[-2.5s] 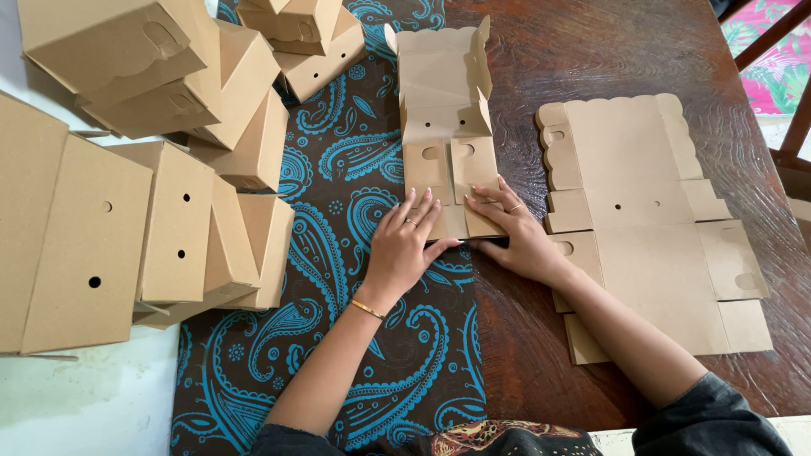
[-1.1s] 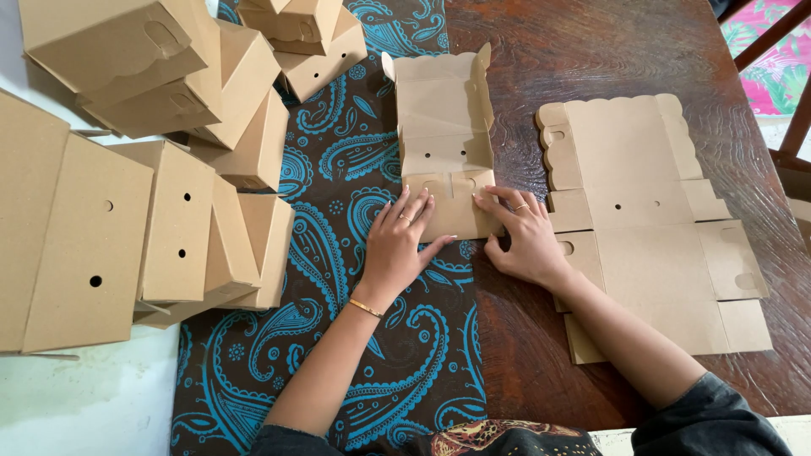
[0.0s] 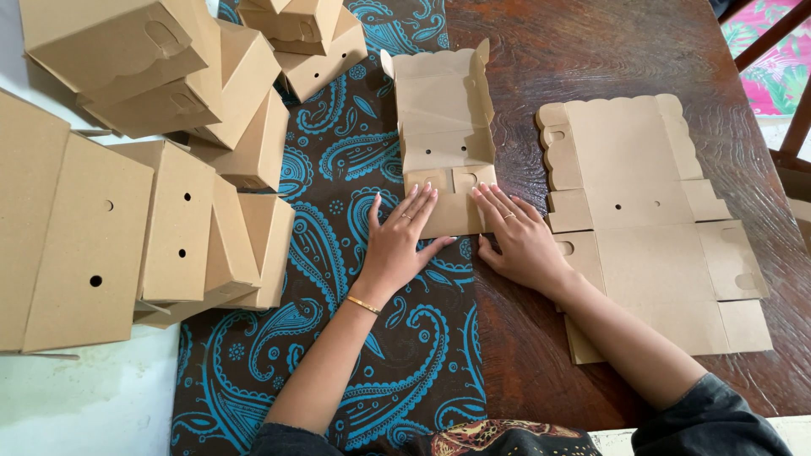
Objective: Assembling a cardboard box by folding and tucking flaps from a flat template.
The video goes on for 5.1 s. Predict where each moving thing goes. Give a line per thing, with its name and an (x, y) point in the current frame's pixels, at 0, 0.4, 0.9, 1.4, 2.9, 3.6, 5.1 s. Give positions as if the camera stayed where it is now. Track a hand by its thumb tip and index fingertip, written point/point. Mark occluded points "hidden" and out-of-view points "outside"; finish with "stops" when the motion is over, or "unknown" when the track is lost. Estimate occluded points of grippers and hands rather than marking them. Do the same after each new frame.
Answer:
brown cardboard box template with scalloped lid: (445, 149) (445, 154) (448, 177) (448, 177) (449, 181) (450, 183) (459, 209)
left hand: (454, 240)/(439, 193) (448, 240)/(439, 201) (438, 235)/(425, 228) (440, 235)/(431, 205) (430, 215)/(410, 172) (431, 240)/(434, 187) (439, 221)/(424, 223)
right hand: (481, 241)/(475, 192) (490, 234)/(480, 201) (477, 244)/(479, 223) (473, 237)/(478, 216) (488, 215)/(488, 173) (500, 230)/(487, 182) (497, 223)/(502, 219)

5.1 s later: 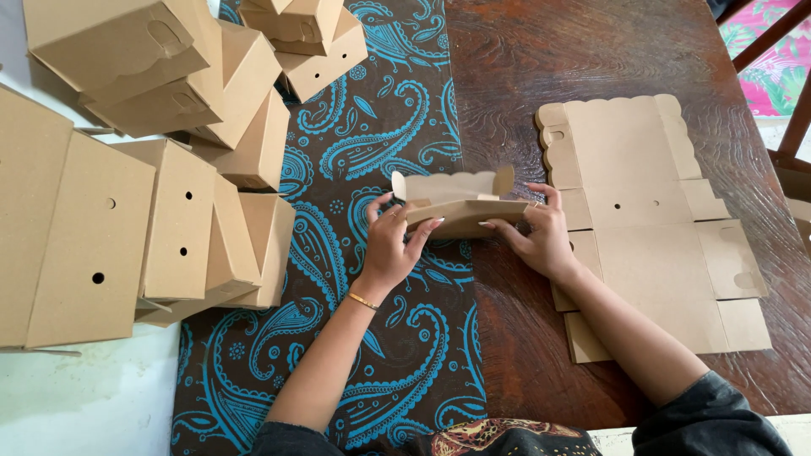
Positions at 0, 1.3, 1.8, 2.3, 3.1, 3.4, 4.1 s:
brown cardboard box template with scalloped lid: (459, 209) (463, 217) (452, 202) (457, 186) (452, 188) (448, 199) (446, 200)
left hand: (439, 220)/(424, 222) (429, 215)/(416, 168) (421, 203)/(410, 180) (444, 219)/(417, 193) (431, 215)/(402, 200) (434, 218)/(409, 175) (450, 261)/(441, 202)
right hand: (497, 222)/(502, 219) (494, 220)/(500, 231) (482, 222)/(492, 199) (487, 208)/(493, 201) (485, 214)/(502, 202) (484, 215)/(490, 168) (469, 262)/(467, 200)

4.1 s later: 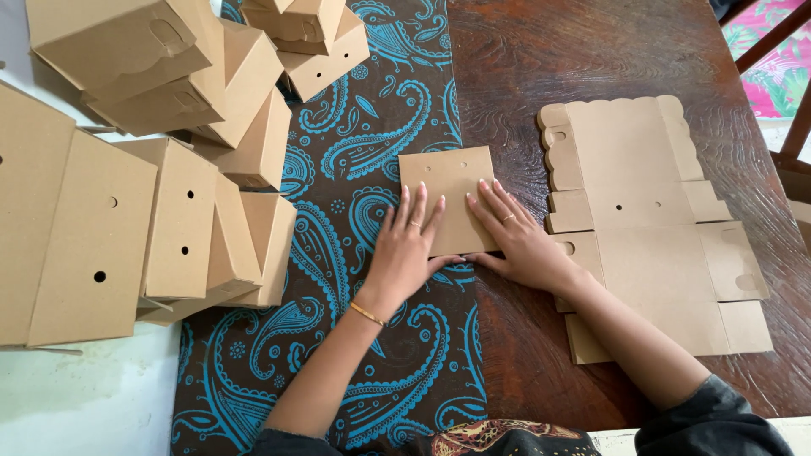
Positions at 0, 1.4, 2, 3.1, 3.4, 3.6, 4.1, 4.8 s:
brown cardboard box template with scalloped lid: (447, 200) (481, 268) (474, 268) (456, 227) (456, 228) (456, 228) (464, 231) (457, 228)
left hand: (451, 261)/(443, 202) (365, 124)/(356, 166) (405, 146)/(415, 169) (418, 144)/(402, 111) (396, 110)/(354, 96) (424, 123)/(413, 136) (455, 134)/(462, 118) (471, 140)/(475, 115)
right hand: (471, 262)/(469, 200) (515, 182)/(528, 167) (519, 191)/(530, 179) (484, 174)/(503, 93) (487, 170)/(504, 102) (485, 170)/(503, 102) (496, 155)/(500, 114) (506, 126)/(512, 124)

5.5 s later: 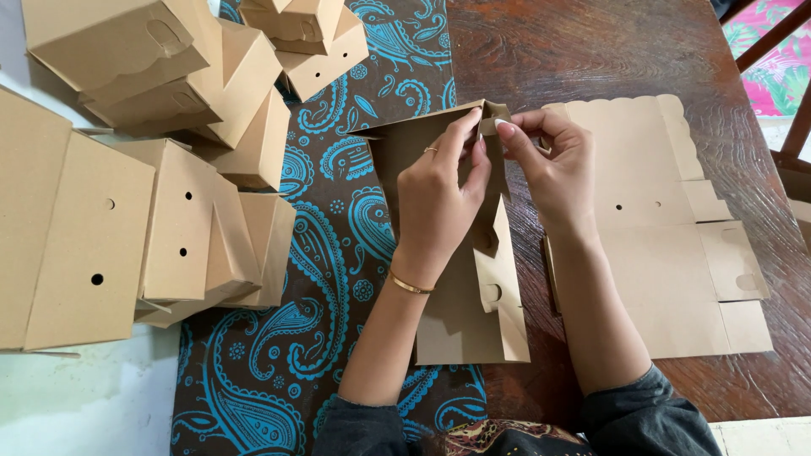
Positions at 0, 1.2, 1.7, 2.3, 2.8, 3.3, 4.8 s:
brown cardboard box template with scalloped lid: (459, 228) (459, 229) (457, 226) (492, 193) (501, 206) (500, 210) (492, 210)
left hand: (475, 141)/(479, 110) (479, 144)/(484, 116) (487, 156)/(496, 121) (465, 136)/(417, 87) (482, 135)/(449, 127) (479, 129)/(470, 132) (472, 134)/(443, 107)
right hand: (500, 124)/(506, 123) (506, 124)/(505, 124) (496, 136)/(514, 94) (570, 104)/(567, 74) (491, 133)/(498, 118) (496, 133)/(493, 118) (493, 152)/(488, 115)

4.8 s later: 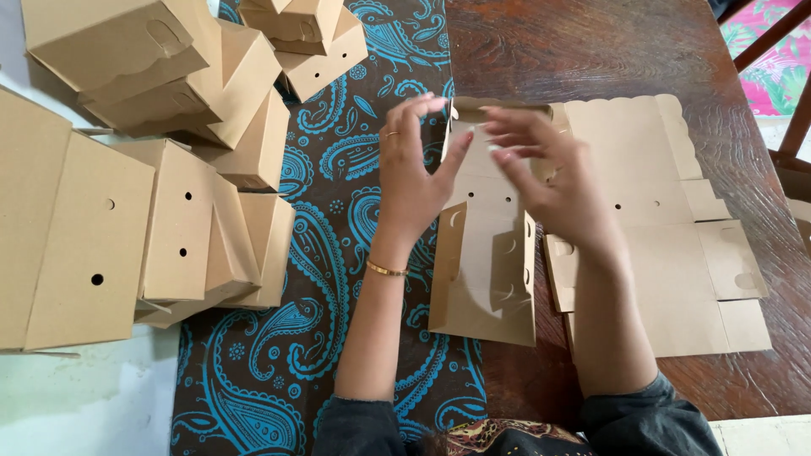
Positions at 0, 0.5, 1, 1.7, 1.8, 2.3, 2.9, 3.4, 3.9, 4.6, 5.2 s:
brown cardboard box template with scalloped lid: (490, 209) (491, 209) (446, 192) (423, 218) (424, 215) (414, 196) (423, 175) (422, 145) (426, 137) stops
left hand: (471, 133)/(441, 106) (431, 178)/(426, 191) (407, 166)/(388, 169) (445, 182)/(439, 159) (444, 179)/(438, 153) (428, 149)/(425, 129) (444, 151)/(444, 124) (456, 152)/(445, 116) (466, 152)/(459, 111) (463, 152)/(466, 114) (471, 155)/(472, 109)
right hand: (491, 151)/(486, 115) (546, 161)/(560, 181) (466, 226)/(469, 166) (465, 229)/(462, 195) (466, 219)/(468, 190) (480, 185)/(484, 180) (476, 163)/(481, 170) (496, 135)/(495, 145) stops

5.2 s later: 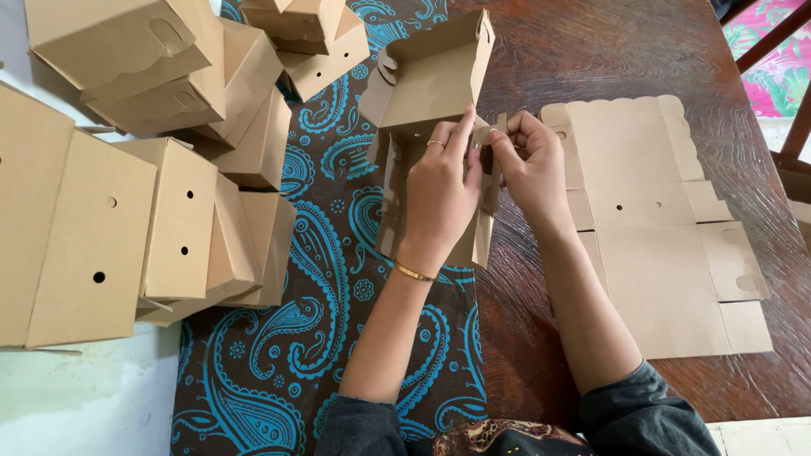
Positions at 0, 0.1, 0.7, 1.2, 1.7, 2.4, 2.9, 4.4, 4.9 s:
brown cardboard box template with scalloped lid: (431, 132) (433, 129) (434, 127) (434, 126) (436, 128) (442, 123) (436, 121) (434, 108) (438, 113)
left hand: (472, 156)/(474, 109) (473, 155)/(472, 106) (476, 145)/(465, 114) (472, 148)/(472, 127) (473, 147)/(475, 127) (479, 149)/(492, 120) (474, 145)/(481, 107) (482, 139)/(487, 103) (505, 149)/(480, 105)
right hand: (496, 136)/(496, 143) (499, 133)/(498, 140) (501, 131)/(499, 139) (500, 133)/(502, 142) (499, 137)/(501, 146) (500, 133)/(498, 148) (500, 123)/(490, 146) (490, 122)/(487, 110) (481, 130)/(486, 116)

